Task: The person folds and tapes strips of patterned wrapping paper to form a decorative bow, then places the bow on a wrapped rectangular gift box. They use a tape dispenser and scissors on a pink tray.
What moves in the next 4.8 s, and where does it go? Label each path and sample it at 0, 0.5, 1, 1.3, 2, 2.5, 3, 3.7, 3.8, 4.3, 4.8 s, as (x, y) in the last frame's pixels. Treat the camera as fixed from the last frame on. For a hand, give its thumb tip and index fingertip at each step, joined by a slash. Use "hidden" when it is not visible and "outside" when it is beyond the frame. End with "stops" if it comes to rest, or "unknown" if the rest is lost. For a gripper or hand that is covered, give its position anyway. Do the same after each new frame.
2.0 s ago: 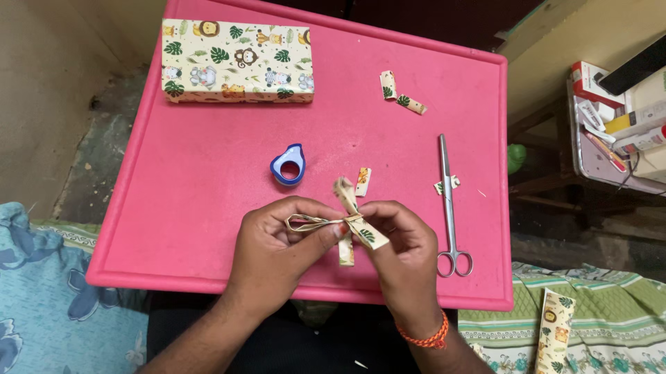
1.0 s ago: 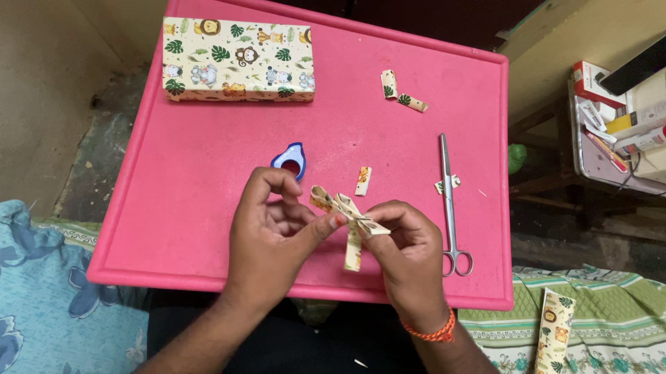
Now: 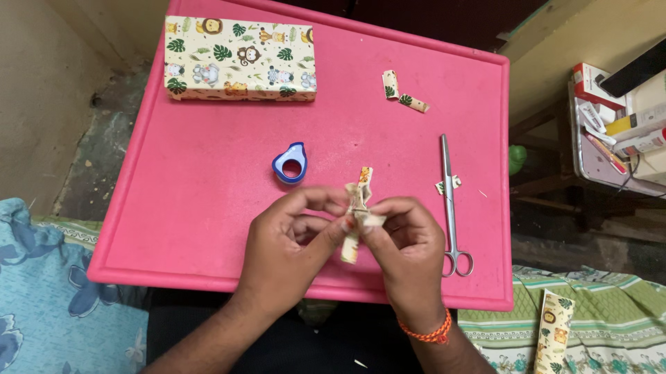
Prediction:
patterned paper bow: (357, 215) (352, 212) (351, 223) (350, 228) (344, 225) (356, 215) (349, 217) (324, 245) (310, 233) (307, 227) (308, 218)
blue tape dispenser: (290, 163) (290, 163) (290, 163) (290, 163) (290, 163) (290, 163) (290, 163) (290, 163) (290, 163) (300, 170) (305, 171)
left hand: (345, 224)/(342, 199) (346, 223)/(345, 217) (345, 233)/(344, 225) (343, 234)/(345, 226) (339, 223)/(344, 212) (348, 249)/(354, 204) (345, 237)/(344, 228) (318, 254)/(324, 251) (303, 239)/(311, 234) (304, 227)/(299, 208) (304, 220)/(296, 201)
right hand: (367, 223)/(371, 211) (360, 223)/(368, 205) (365, 232)/(363, 221) (367, 238)/(363, 227) (366, 234)/(359, 222) (370, 222)/(371, 211) (359, 227)/(374, 218) (332, 257)/(344, 243) (341, 259)/(340, 235) (321, 184)/(307, 157) (333, 177)/(334, 159)

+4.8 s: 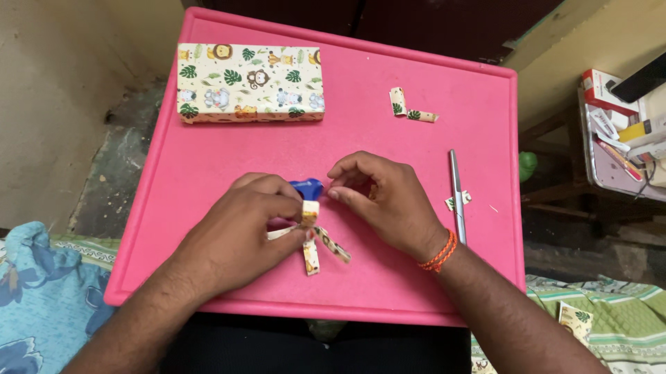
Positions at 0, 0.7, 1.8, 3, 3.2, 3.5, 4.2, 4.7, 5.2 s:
patterned paper bow: (311, 235) (312, 247) (323, 314) (327, 227) (336, 235) (327, 223) (343, 220) (352, 217) (351, 224)
blue tape dispenser: (306, 190) (308, 194) (315, 246) (302, 184) (314, 193) (290, 189) (291, 201) (281, 192) (281, 192)
strip of clear tape: hidden hidden (360, 236) (385, 112) (366, 116) (385, 131) (386, 126) (387, 122) (402, 119)
left hand: (307, 237)/(299, 219) (300, 247)/(308, 231) (306, 307)/(307, 298) (315, 231)/(317, 218) (330, 239)/(332, 228) (325, 232)/(317, 209) (327, 246)/(315, 211) (327, 239)/(316, 204) (348, 240)/(349, 231)
right hand: (336, 194)/(335, 176) (333, 201)/(334, 193) (387, 227)/(385, 227) (368, 205)/(391, 131) (351, 220)/(372, 134) (355, 249)/(389, 151) (357, 227)/(389, 144) (360, 222)/(389, 142) (363, 232)/(404, 138)

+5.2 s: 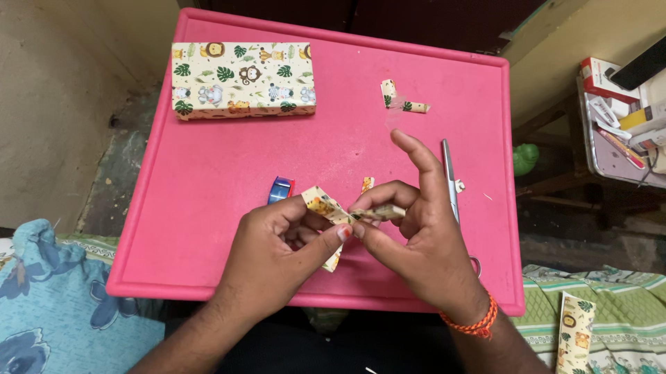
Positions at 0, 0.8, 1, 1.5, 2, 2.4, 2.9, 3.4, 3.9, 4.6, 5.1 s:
patterned paper bow: (347, 218) (345, 224) (333, 212) (329, 206) (330, 206) (332, 207) (340, 212) (336, 212) (341, 221) (334, 212) (332, 214)
strip of clear tape: (394, 113) (375, 130) (366, 156) (347, 214) hidden hidden hidden hidden hidden hidden hidden
left hand: (344, 234)/(346, 226) (339, 236)/(341, 228) (326, 223)/(325, 217) (325, 215)/(327, 205) (327, 217)/(330, 214) (332, 219)/(334, 220) (338, 225)/(341, 219) (327, 224)/(330, 212) (332, 232)/(340, 226) (323, 219)/(325, 211) (322, 221)/(324, 213)
right hand: (358, 226)/(397, 132) (361, 243)/(383, 152) (398, 246)/(418, 232) (359, 224)/(371, 220) (352, 212)/(365, 214) (354, 210)/(365, 214) (355, 211)/(372, 214) (362, 219)/(361, 204) (362, 222)/(354, 207) (364, 217)/(357, 212) (362, 216)/(361, 228)

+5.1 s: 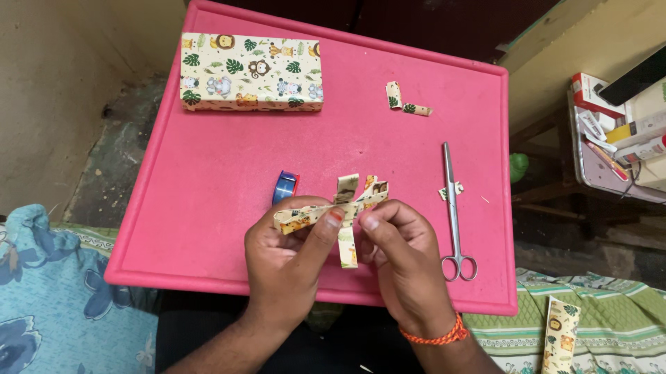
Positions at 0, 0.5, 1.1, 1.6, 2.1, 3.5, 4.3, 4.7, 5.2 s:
left hand: (335, 218)/(336, 211) (338, 220)/(339, 209) (341, 220)/(343, 212) (342, 221)/(339, 214) (342, 224)/(348, 200) (341, 220)/(350, 211) (341, 215)/(350, 218) (347, 221)/(351, 210) (342, 215)/(347, 202)
right hand: (372, 215)/(371, 227) (370, 217)/(367, 220) (366, 211)/(363, 210) (369, 217)/(355, 214) (369, 222)/(354, 215) (362, 225)/(369, 215) (347, 232)/(358, 224) (353, 225)/(366, 214) (355, 221)/(365, 210)

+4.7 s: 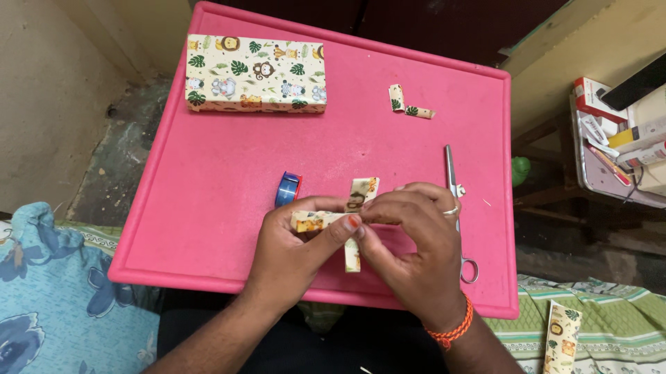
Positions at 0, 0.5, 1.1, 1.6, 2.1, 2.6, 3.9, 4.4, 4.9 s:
patterned paper bow: (348, 219) (346, 214) (348, 217) (348, 203) (350, 204) (351, 207) (359, 208) (355, 224) (353, 222)
left hand: (349, 222)/(354, 211) (345, 216)/(349, 203) (350, 221)/(310, 139) (346, 218)/(301, 136) (346, 229)/(299, 132) (342, 230)/(298, 142) (348, 223)/(321, 164) (351, 228)/(349, 230) (350, 229)/(347, 229)
right hand: (356, 226)/(369, 215) (358, 222)/(368, 211) (371, 225)/(383, 212) (374, 209)/(383, 193) (367, 213)/(378, 192) (358, 216)/(370, 192) (365, 208)/(365, 188) (363, 221)/(355, 211) (366, 228)/(363, 206)

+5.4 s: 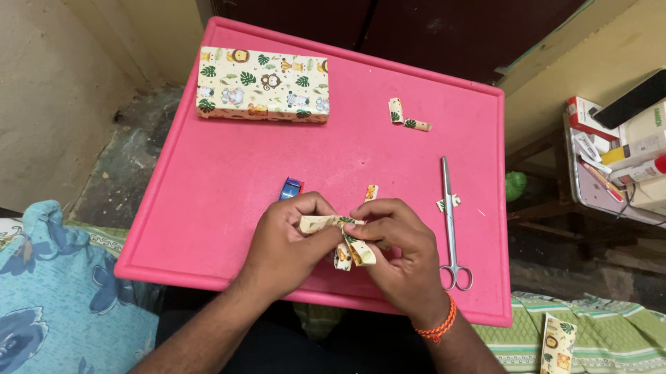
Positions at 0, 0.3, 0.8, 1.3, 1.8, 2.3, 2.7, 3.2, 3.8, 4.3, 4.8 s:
patterned paper bow: (344, 234) (351, 231) (363, 224) (363, 233) (363, 229) (369, 227) (360, 218) (365, 223) (362, 216) (347, 208) (348, 159)
left hand: (343, 230)/(340, 231) (344, 244)/(342, 244) (348, 249)/(355, 225) (344, 247)/(349, 235) (342, 238)/(350, 213) (341, 249)/(361, 216) (334, 231)/(342, 203) (345, 243)/(354, 209) (337, 229)/(343, 202) (314, 229)/(319, 192) (240, 125)/(211, 62)
right hand: (358, 243)/(350, 232) (365, 235)/(360, 225) (377, 223)/(373, 211) (363, 239)/(368, 232) (372, 227)/(368, 223) (370, 225)/(370, 218) (391, 233)/(377, 204) (370, 234)/(369, 215) (368, 237)/(378, 183) (341, 244)/(375, 161) (361, 183)/(380, 112)

